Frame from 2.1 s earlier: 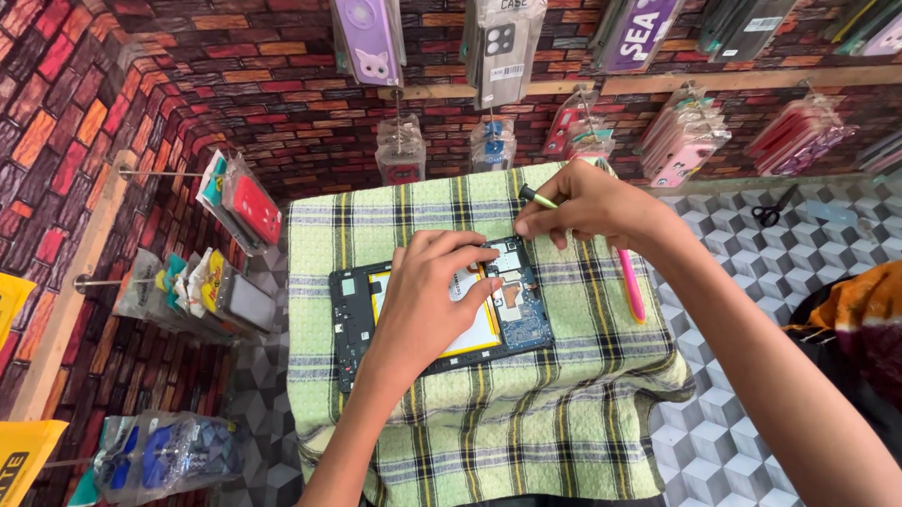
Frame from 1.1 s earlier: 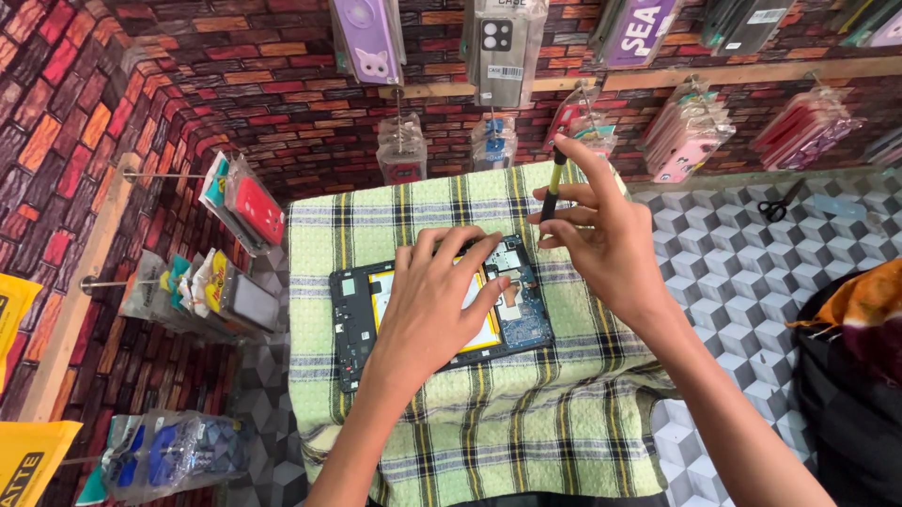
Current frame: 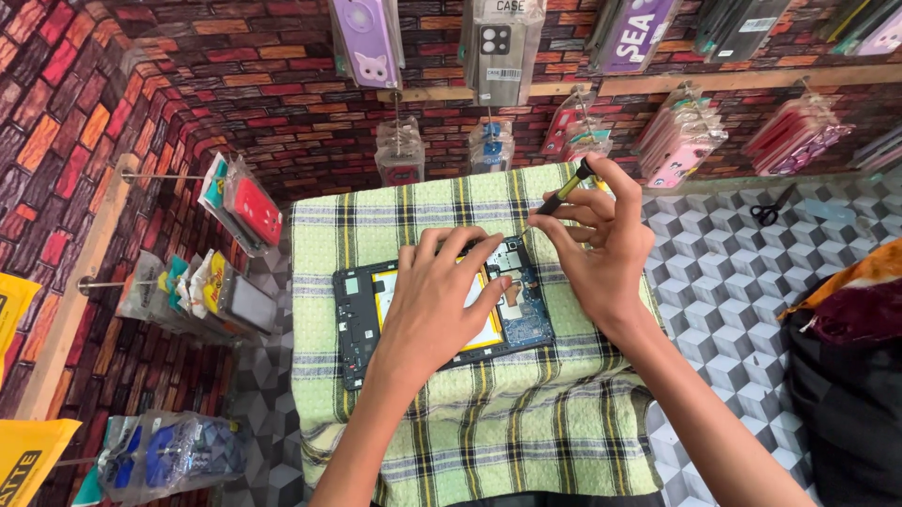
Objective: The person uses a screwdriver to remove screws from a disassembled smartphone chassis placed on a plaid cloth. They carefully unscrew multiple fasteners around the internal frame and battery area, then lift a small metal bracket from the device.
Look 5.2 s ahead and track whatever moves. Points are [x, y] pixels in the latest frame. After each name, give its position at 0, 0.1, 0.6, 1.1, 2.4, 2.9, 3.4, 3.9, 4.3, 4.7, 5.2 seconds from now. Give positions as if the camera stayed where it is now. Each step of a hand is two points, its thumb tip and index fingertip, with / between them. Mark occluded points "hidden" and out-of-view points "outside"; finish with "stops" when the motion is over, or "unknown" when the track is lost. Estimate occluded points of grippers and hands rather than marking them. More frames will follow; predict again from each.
green and black screwdriver: [558, 196] [559, 195] [536, 193] [534, 192] [545, 165] [532, 165] [529, 170] [544, 169] [553, 171] [546, 172] [554, 168]
opened tablet chassis with battery: [443, 311] [443, 310] [443, 310] [443, 307] [439, 280] stops
left hand: [507, 283]/[498, 239] [506, 283]/[498, 239] [508, 281]/[497, 240] [529, 353]/[493, 230] [491, 248]/[498, 223] [490, 246]/[501, 219] [485, 245]/[498, 221] [484, 245]/[500, 220] [462, 243]/[488, 217] [458, 251]/[487, 228] [460, 252]/[488, 230]
right hand: [539, 217]/[595, 160] [538, 218]/[593, 159] [527, 217]/[552, 155] [526, 208]/[548, 154] [525, 180]/[558, 128] [514, 184]/[538, 133] [523, 191]/[544, 144] [522, 183]/[553, 136] [536, 176]/[571, 139] [523, 183]/[557, 134] [530, 178]/[577, 135]

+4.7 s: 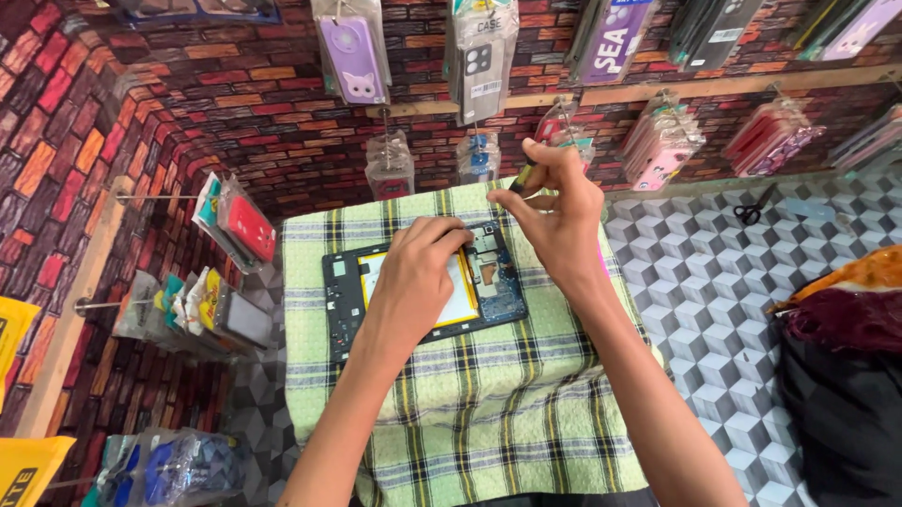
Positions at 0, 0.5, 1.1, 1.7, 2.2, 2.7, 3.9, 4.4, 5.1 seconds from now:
green and black screwdriver: [520, 180] [527, 176] [505, 180] [518, 182] [517, 185] [491, 196] [509, 191] stops
right hand: [499, 192]/[528, 143] [506, 186]/[546, 144] [497, 197]/[522, 154] [495, 190]/[536, 157] [503, 197]/[542, 163] [492, 211]/[506, 182] [502, 205]/[537, 173] [503, 198]/[534, 170] [501, 207]/[525, 177]

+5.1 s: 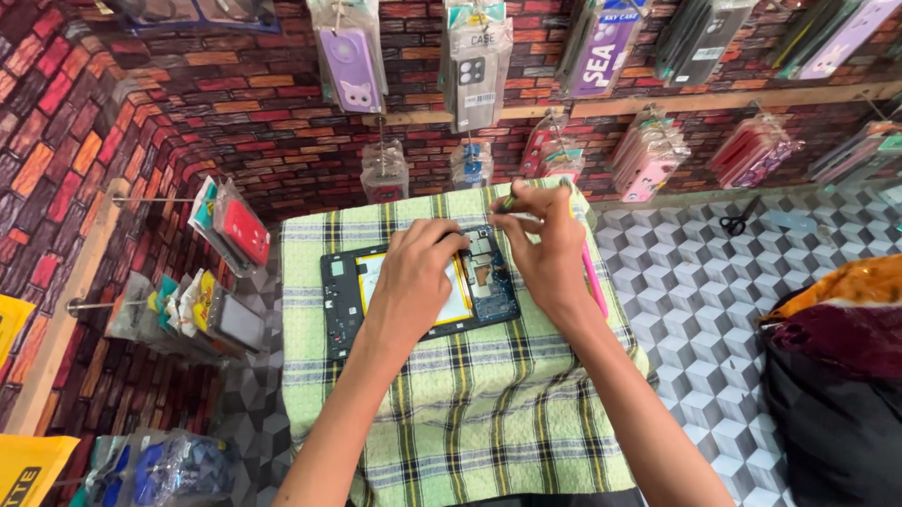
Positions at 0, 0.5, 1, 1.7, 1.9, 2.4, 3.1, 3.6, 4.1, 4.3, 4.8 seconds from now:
green and black screwdriver: [507, 203] [529, 197] [577, 179] [576, 184] [579, 185] [580, 184] [574, 195] [550, 192] [551, 193] [567, 187] [547, 195]
right hand: [499, 215]/[523, 187] [519, 206]/[565, 177] [555, 192]/[611, 159] [554, 193]/[609, 160] [557, 194]/[614, 160] [564, 192]/[619, 153] [567, 196]/[566, 173] [526, 213]/[535, 213] [532, 211]/[536, 211] [546, 204]/[548, 203] [539, 212]/[534, 207]

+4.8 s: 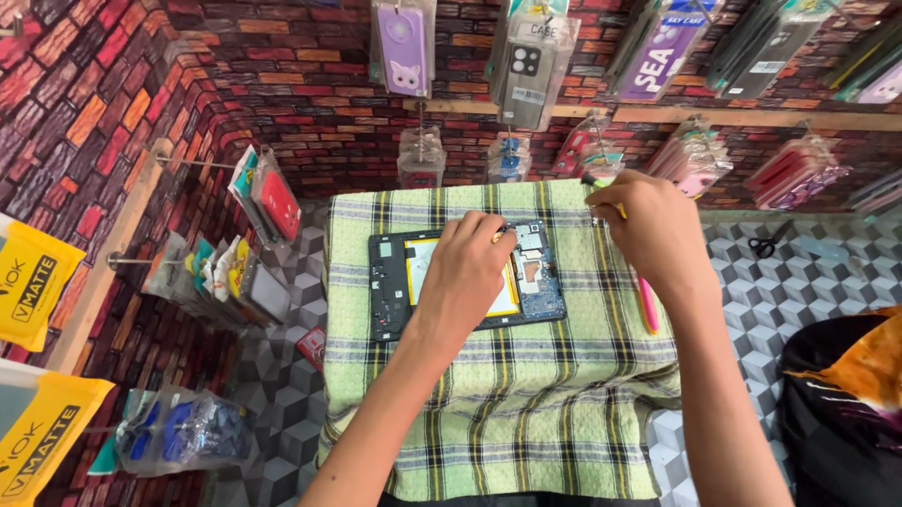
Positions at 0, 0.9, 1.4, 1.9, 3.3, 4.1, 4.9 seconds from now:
green and black screwdriver: [606, 193] [539, 192] [551, 193] [572, 204] [554, 200] stops
left hand: [489, 256]/[507, 239] [493, 263]/[508, 247] [490, 263]/[509, 249] [493, 261]/[524, 231] [498, 261]/[504, 252] [497, 266]/[510, 255] [501, 276]/[516, 262]
right hand: [596, 210]/[591, 204] [523, 218]/[523, 210] [533, 218]/[528, 210] [552, 225]/[550, 218] [535, 227]/[533, 217] stops

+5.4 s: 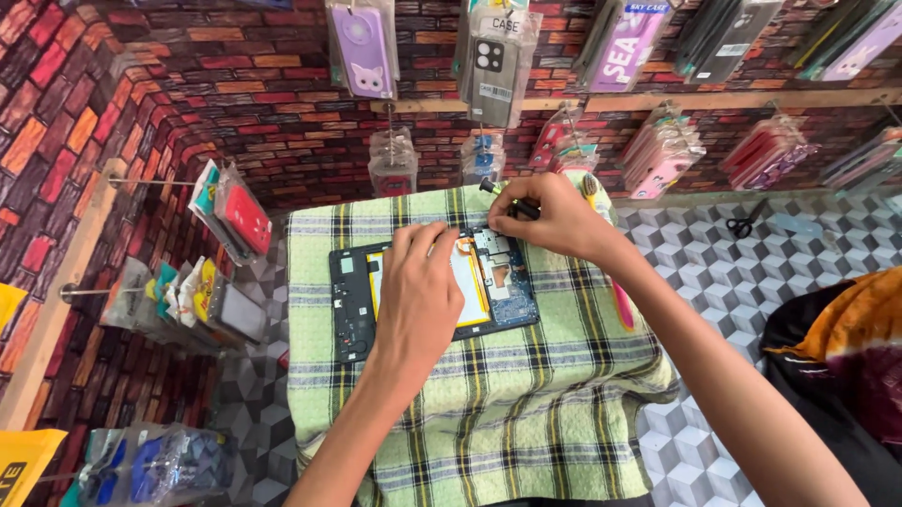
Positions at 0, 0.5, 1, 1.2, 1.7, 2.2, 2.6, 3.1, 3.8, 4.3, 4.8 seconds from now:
green and black screwdriver: [516, 201] [515, 203] [514, 197] [516, 200] [508, 201] [513, 195] [541, 187] [522, 172] [522, 170] [531, 171] [530, 174]
left hand: [444, 266]/[453, 234] [450, 280]/[465, 234] [455, 284]/[472, 239] stops
right hand: [497, 225]/[496, 218] [496, 226]/[495, 220] [496, 224]/[493, 218] [499, 228]/[494, 222] [499, 228]/[491, 219] [500, 219]/[494, 219] [542, 190]/[518, 142] [513, 186]/[543, 115] [503, 193]/[550, 127] [516, 191]/[566, 129] [511, 194]/[562, 132]

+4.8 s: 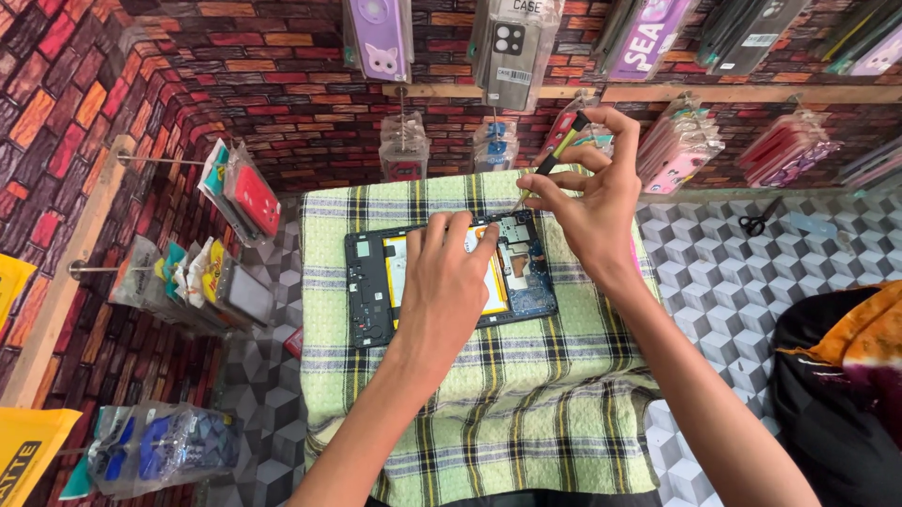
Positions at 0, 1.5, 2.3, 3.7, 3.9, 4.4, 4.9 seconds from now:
green and black screwdriver: [551, 159] [556, 159] [534, 173] [516, 191] [539, 174] [567, 193] hidden
right hand: [530, 179]/[587, 116] [534, 178]/[593, 117] [522, 192]/[527, 171] [506, 219]/[499, 212] [525, 198]/[527, 201] [549, 201]/[565, 197] [549, 286]/[508, 243]

